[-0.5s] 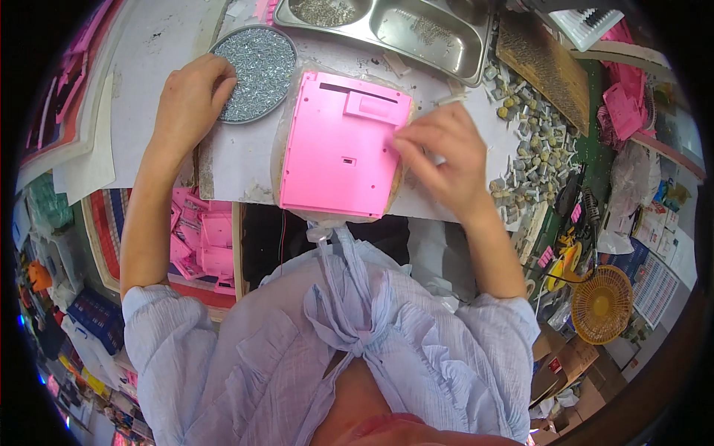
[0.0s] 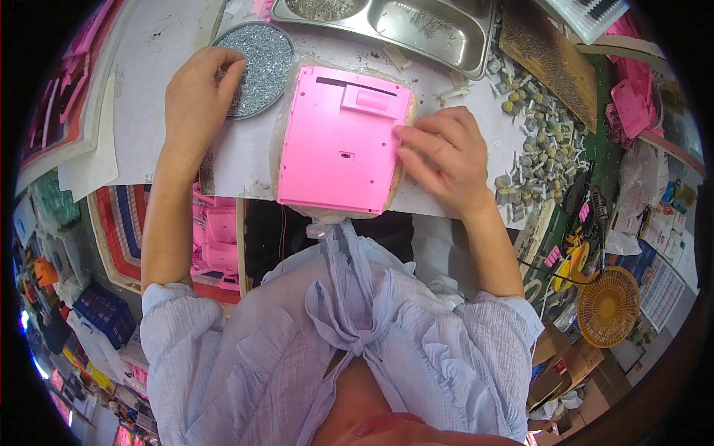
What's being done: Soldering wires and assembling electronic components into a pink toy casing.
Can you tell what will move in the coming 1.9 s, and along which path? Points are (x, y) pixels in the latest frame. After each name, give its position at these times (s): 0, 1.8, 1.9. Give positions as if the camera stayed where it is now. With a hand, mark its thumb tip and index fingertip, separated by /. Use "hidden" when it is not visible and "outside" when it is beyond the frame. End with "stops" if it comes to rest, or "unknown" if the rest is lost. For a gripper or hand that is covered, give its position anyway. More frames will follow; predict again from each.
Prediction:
black electric screwdriver: hidden (554, 39) (548, 57)
left hand: (244, 68)/(241, 64) (259, 87)/(242, 89) (276, 100)/(259, 100)
right hand: (404, 149)/(404, 134) (522, 43)/outside (530, 69)/outside

